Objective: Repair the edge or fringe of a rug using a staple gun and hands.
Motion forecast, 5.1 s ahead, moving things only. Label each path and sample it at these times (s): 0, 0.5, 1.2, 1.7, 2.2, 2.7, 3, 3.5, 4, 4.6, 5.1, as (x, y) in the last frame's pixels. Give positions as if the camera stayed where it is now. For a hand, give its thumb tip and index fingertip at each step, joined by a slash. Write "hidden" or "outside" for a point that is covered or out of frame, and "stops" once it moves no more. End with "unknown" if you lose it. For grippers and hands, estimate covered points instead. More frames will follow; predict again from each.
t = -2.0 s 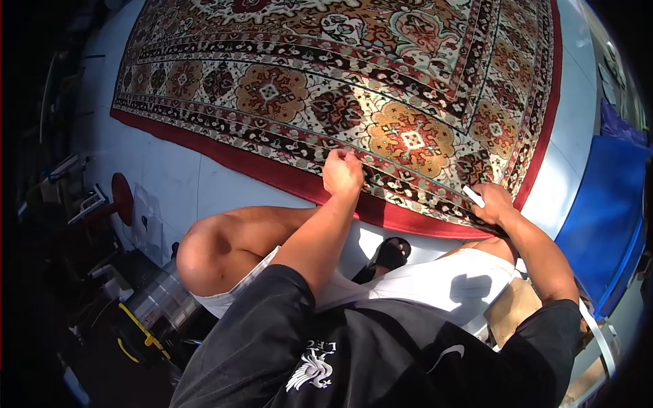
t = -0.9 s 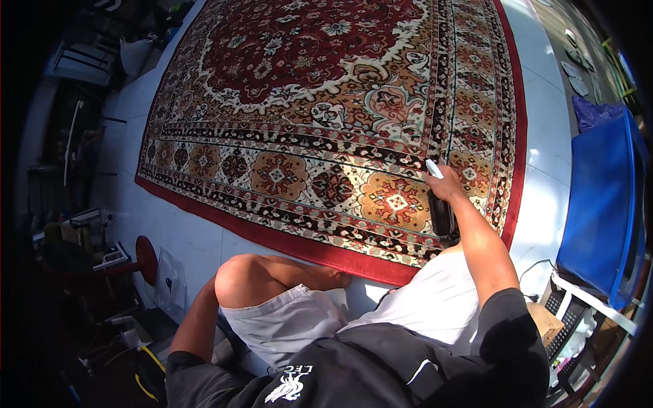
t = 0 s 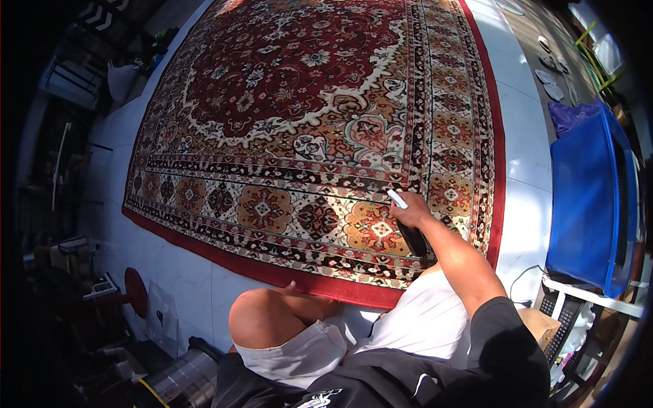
dark spray bottle with white nozzle: (409, 226) (391, 211) (481, 181) (548, 187) (540, 218) (557, 164) (529, 105) (521, 89) (492, 110) (505, 156) (509, 194)
red patterned rug: (311, 122) (283, 123) (349, 92) (418, 142) (431, 154) (420, 127) (443, 61) (442, 79) (447, 140) (455, 151) (457, 163)
left hand: (264, 282)/(276, 281) (292, 250)/(303, 255) (304, 238)/(302, 239) (426, 293)/(432, 290) (477, 302)/(476, 299) (474, 300)/(472, 293) (507, 271)/(498, 262) (483, 292)/(483, 288) (496, 273)/(501, 280) (507, 262)/(497, 258) (507, 276)/(501, 281)
right hand: (394, 210)/(397, 206) (371, 193)/(376, 190) (461, 165)/(462, 165) (529, 192)/(525, 190) (527, 228)/(521, 223) (543, 179)/(538, 176) (531, 114)/(518, 111) (525, 89)/(513, 93) (496, 110)/(486, 114) (513, 155)/(505, 162) (514, 191)/(505, 197)

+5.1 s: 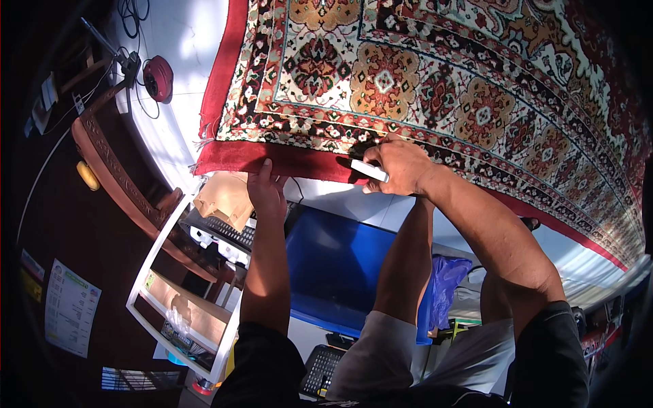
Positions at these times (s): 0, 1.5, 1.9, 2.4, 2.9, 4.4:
dark spray bottle with white nozzle: (373, 171) (516, 97) (559, 89) (560, 120) (472, 221) (475, 242)
red patterned rug: (418, 82) (629, 133) stops
left hand: (267, 162)/(263, 153) (547, 72)/(534, 64) (586, 73)/(575, 66) (583, 103)/(577, 96) (484, 191)/(480, 187) (493, 221)/(485, 218)
right hand: (374, 181)/(373, 164) (476, 327)/(492, 315) (484, 319)/(492, 314) (481, 317)/(485, 312) (494, 326)/(498, 321) (496, 326)/(498, 321)

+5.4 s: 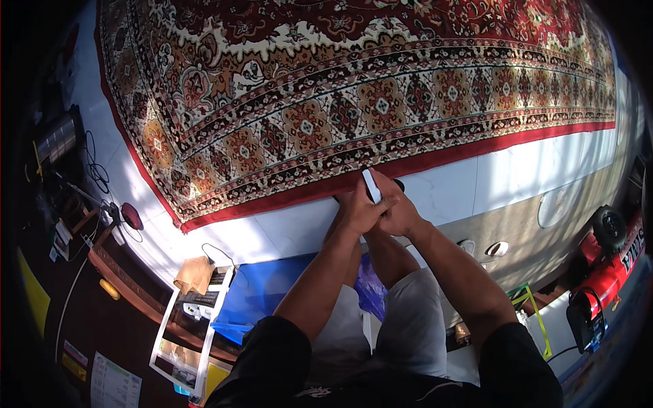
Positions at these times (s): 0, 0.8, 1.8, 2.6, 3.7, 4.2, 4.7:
dark spray bottle with white nozzle: (375, 190) (410, 212) (451, 190) (475, 166) (468, 109) (447, 101) (430, 96)
red patterned rug: (337, 82) (351, 125) (364, 115) (397, 83) (386, 80) (381, 33) (381, 33)
left hand: (389, 201)/(376, 181) (367, 188)/(366, 186) (355, 181)/(356, 185) (369, 180)/(369, 187) (287, 208)/(276, 208) (365, 149)/(345, 139) (439, 100)/(398, 76)
right hand: (372, 208)/(372, 172) (399, 195)/(399, 192) (441, 192)/(440, 184) (468, 171)/(462, 160) (447, 106)/(447, 103) (422, 99)/(426, 92) (409, 78)/(412, 78)

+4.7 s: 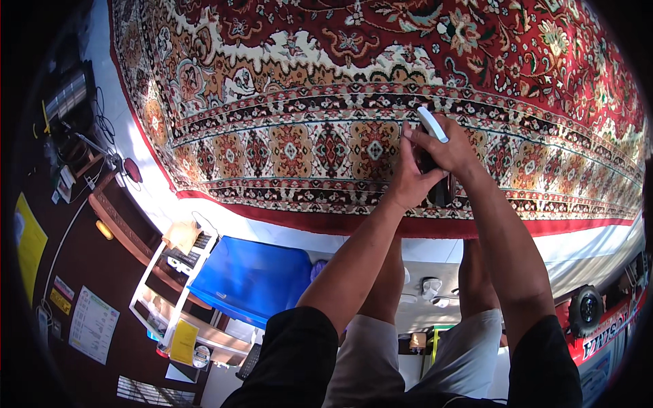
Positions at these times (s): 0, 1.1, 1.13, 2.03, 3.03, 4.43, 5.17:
dark spray bottle with white nozzle: (433, 163) (339, 56) (340, 53) (407, 153) (483, 194) (499, 221) (466, 217)
red patterned rug: (367, 97) (367, 97) (367, 97) (367, 97) (367, 97) (431, 133) (419, 143)
left hand: (443, 171)/(404, 121) (343, 2)/(338, 10) (345, 1)/(340, 9) (422, 114)/(412, 115) (505, 200)/(476, 156) (448, 233)/(447, 229) (454, 228)/(452, 226)
right hand: (411, 135)/(420, 129) (461, 317)/(485, 296) (459, 318)/(483, 297) (471, 314)/(482, 301) (484, 230)/(506, 186) (491, 236)/(492, 214) (464, 225)/(460, 208)

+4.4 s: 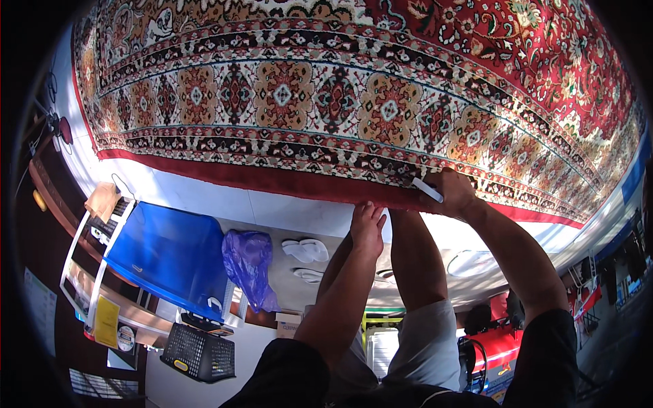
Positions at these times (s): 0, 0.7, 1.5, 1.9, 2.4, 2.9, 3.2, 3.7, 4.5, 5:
dark spray bottle with white nozzle: (433, 192) (390, 181) (483, 211) (489, 219) (491, 203) (509, 186) (536, 172) (559, 143) (552, 72) (504, 55)
red patterned rug: (357, 82) (350, 87) (386, 91) (395, 105) (395, 99) (397, 85) (412, 57) (431, 16) (421, 14) (421, 14)
left hand: (369, 202)/(369, 198) (377, 197)/(375, 195) (373, 197)/(365, 193) (413, 209)/(407, 202) (441, 213)/(437, 214) (437, 203)/(433, 203) (453, 210)/(446, 207) (473, 213)/(469, 213) (553, 71)/(528, 35) (528, 44)/(515, 31)
right hand: (422, 209)/(424, 184) (386, 190)/(384, 170) (471, 217)/(473, 208) (481, 227)/(481, 212) (483, 211)/(485, 188) (498, 161)/(501, 158) (529, 143)/(529, 139) (557, 108)/(556, 109) (555, 38)/(556, 49) (557, 159)/(545, 136)

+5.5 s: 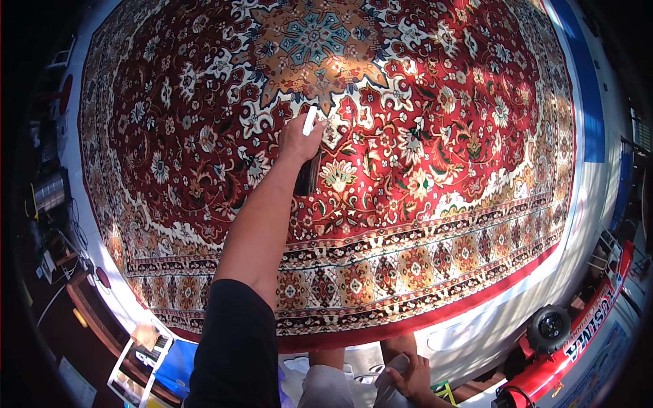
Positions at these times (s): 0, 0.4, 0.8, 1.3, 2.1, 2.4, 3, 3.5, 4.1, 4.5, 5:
dark spray bottle with white nozzle: (307, 166) (294, 163) (252, 192) (243, 214) (308, 220) (327, 240) (369, 293) (424, 306) (430, 288) (429, 310) (404, 316)
left hand: (324, 123)/(316, 125) (302, 124)/(293, 128) (251, 153)/(248, 156) (234, 183)/(232, 187) (313, 189)/(305, 191) (346, 211)/(336, 206) (374, 261)/(365, 264) (421, 312)/(413, 295) (352, 328)/(348, 327) (363, 306)/(359, 307) (368, 318)/(366, 317)
right hand: (388, 372)/(407, 353) (386, 368)/(399, 355) (391, 367)/(402, 354) (393, 363)/(405, 351) (401, 365)/(408, 353) (410, 365)/(417, 351) (419, 335)/(430, 304) (416, 306)/(411, 287) (422, 283)/(422, 276) (426, 309)/(425, 300) (404, 319)/(402, 309)

